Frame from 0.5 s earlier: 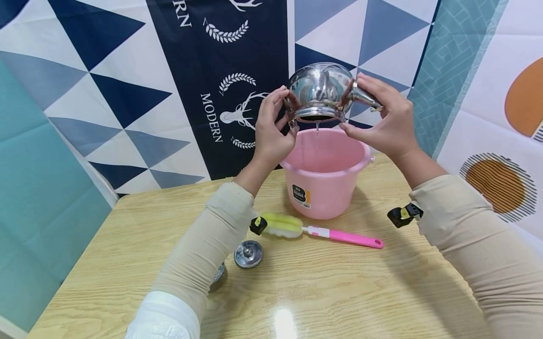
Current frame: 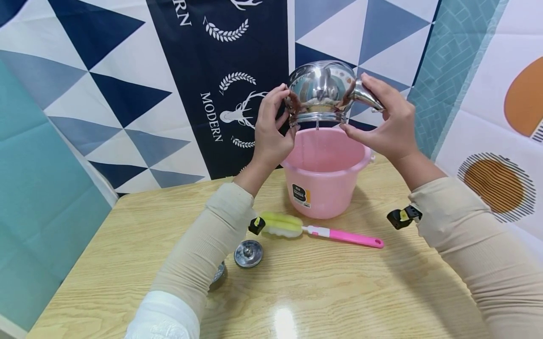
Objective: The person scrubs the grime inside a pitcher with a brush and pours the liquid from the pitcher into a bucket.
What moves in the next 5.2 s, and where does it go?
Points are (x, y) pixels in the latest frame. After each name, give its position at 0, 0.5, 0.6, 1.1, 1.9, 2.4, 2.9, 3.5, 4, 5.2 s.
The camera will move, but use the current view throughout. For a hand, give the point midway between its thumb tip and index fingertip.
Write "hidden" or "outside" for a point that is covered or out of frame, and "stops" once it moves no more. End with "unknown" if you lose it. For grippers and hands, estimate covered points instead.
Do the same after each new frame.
stainless steel teapot: (322, 91) (321, 100) (320, 103) (320, 104) (320, 119) (315, 128) (307, 142) (293, 149) (273, 161) (223, 200)
left hand: (300, 108) (297, 114) (297, 115) (300, 117) (306, 116) (299, 114) (291, 122) (277, 128) (256, 139) (212, 181)
right hand: (363, 105) (360, 112) (359, 115) (360, 116) (356, 121) (355, 123) (348, 126) (334, 131) (312, 141) (257, 181)

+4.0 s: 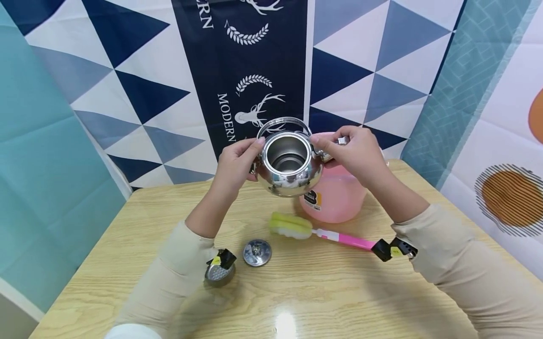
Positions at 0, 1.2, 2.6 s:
stainless steel teapot: (288, 163) (237, 199) (236, 215)
left hand: (273, 141) (227, 180) (229, 198)
right hand: (329, 144) (271, 182) (265, 195)

